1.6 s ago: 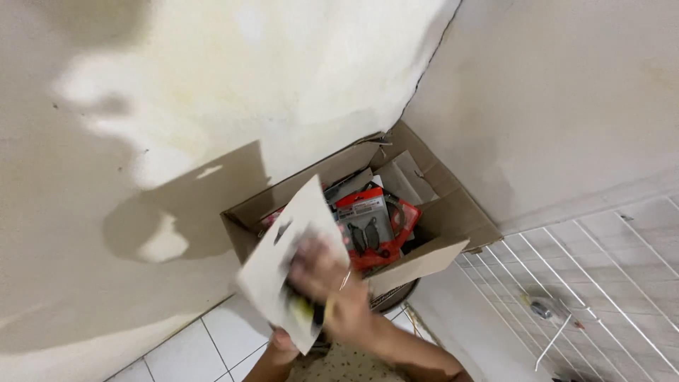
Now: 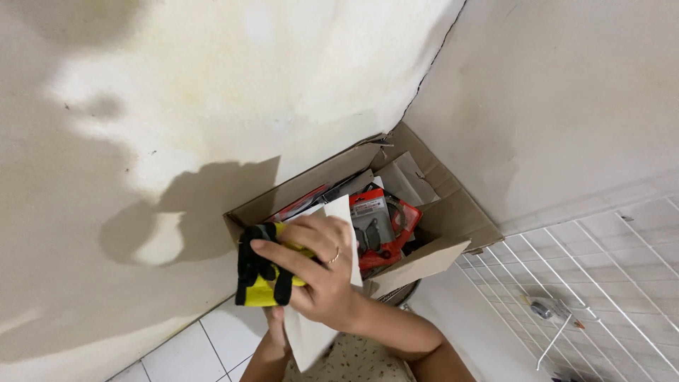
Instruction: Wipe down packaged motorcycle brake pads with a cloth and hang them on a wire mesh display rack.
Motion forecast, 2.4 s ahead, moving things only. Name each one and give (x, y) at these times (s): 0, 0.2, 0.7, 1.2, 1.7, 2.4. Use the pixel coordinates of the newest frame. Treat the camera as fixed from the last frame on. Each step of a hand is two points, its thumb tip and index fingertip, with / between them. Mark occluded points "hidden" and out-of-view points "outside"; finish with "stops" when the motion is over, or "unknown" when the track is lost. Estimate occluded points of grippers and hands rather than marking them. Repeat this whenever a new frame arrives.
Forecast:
white cardboard-backed package: hidden (300, 275) (315, 274) (269, 272) (253, 264) (315, 290)
yellow and black cloth: (267, 265) (256, 289) (284, 263) (323, 262) (308, 293) (332, 233)
right hand: (258, 276)/(257, 247) (238, 312)/(224, 287) (285, 272)/(263, 258) (327, 264)/(321, 245) (292, 307)/(304, 299) (321, 246)/(315, 231)

